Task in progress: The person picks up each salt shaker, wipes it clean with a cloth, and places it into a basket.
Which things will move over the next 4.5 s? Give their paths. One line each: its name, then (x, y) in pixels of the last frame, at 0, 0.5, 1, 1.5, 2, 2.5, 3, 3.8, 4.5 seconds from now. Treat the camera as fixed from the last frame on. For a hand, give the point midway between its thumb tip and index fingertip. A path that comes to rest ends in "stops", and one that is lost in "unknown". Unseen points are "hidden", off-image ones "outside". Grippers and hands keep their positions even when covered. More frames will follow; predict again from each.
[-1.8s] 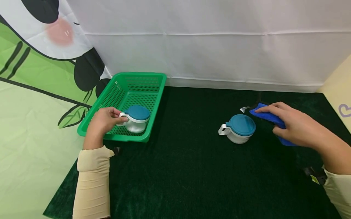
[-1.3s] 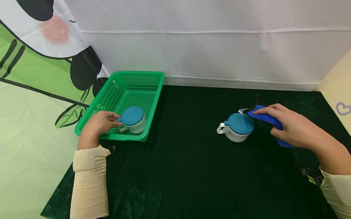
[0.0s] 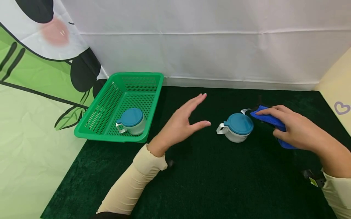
glass salt shaker with teal lid: (239, 128) (239, 128) (238, 128) (235, 126) (227, 107) (226, 105) stops
folded blue cloth: (272, 120) (272, 121) (271, 124) (272, 124) (266, 115) (249, 122) (247, 123) (250, 113) (248, 116)
left hand: (202, 108) (220, 123) (222, 125) (218, 123) (207, 107) (205, 105) (204, 103) stops
right hand: (258, 121) (258, 122) (257, 124) (258, 123) (253, 106) (240, 107) (238, 110) (238, 107) (237, 110)

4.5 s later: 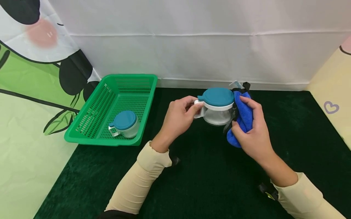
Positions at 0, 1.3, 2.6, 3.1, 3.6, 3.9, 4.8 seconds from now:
glass salt shaker with teal lid: (218, 106) (212, 99) (211, 100) (210, 98) (210, 96) (206, 99) (207, 95)
folded blue cloth: (241, 117) (229, 124) (226, 114) (221, 116) (218, 112) (220, 104) (219, 109)
left hand: (197, 104) (194, 100) (193, 99) stops
right hand: (231, 111) (219, 124) (214, 124) (210, 125) (207, 121) (207, 114) (207, 119)

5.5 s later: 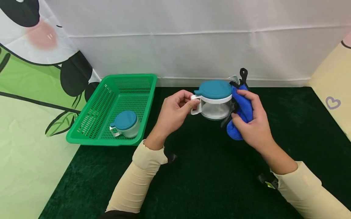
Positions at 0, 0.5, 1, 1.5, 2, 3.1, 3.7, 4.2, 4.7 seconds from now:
glass salt shaker with teal lid: (215, 99) (220, 115) (221, 111) (220, 114) (222, 117) (225, 126) (223, 124) (227, 129) (228, 123)
folded blue cloth: (241, 111) (244, 125) (248, 121) (250, 119) (253, 119) (257, 118) (258, 120) (259, 124) hidden
left hand: (192, 101) (196, 113) (196, 112) (195, 115) (194, 118) (198, 121) (196, 121) (200, 124) (200, 120)
right hand: (228, 103) (230, 109) (235, 102) (232, 100) (229, 100) (230, 103) (232, 106) (227, 113) unknown

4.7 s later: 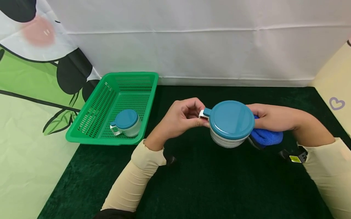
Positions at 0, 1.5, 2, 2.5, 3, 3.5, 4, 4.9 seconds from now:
glass salt shaker with teal lid: (230, 123) (243, 135) (231, 121) (224, 101) (221, 98) (218, 94) stops
folded blue cloth: hidden (264, 121) (260, 124) (246, 123) (241, 122) (240, 121) (233, 116) (230, 114)
left hand: (202, 119) (213, 130) (203, 119) (198, 106) (197, 102) stops

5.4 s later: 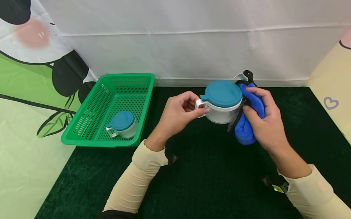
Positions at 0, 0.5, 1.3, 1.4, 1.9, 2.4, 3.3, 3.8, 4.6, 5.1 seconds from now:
glass salt shaker with teal lid: (223, 102) (224, 115) (224, 116) (222, 116) (222, 109) (217, 105) (220, 109) (214, 110) (217, 107) (217, 119)
folded blue cloth: (247, 113) (248, 127) (235, 95) (228, 96) (242, 97) (240, 96) (244, 95) (233, 104) (244, 104) (228, 104)
left hand: (199, 108) (198, 116) (201, 113) (200, 111) (198, 108) (195, 106) (197, 109) (196, 107) (196, 109) (200, 109)
right hand: (239, 98) (233, 102) (217, 100) (215, 104) (221, 98) (223, 101) (225, 99) (221, 112) (228, 107) (216, 114)

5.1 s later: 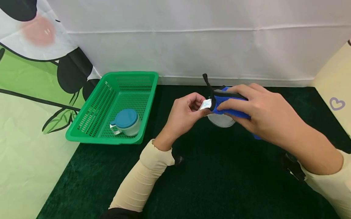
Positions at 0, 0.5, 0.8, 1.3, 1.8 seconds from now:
glass salt shaker with teal lid: (220, 118) (214, 90) (194, 80) (160, 73) (134, 76)
folded blue cloth: (232, 103) (239, 127) (245, 129) (246, 130) (246, 131)
left hand: (203, 108) (191, 95) (171, 85) (139, 78) (117, 80)
right hand: (220, 114) (225, 136) (231, 138) stops

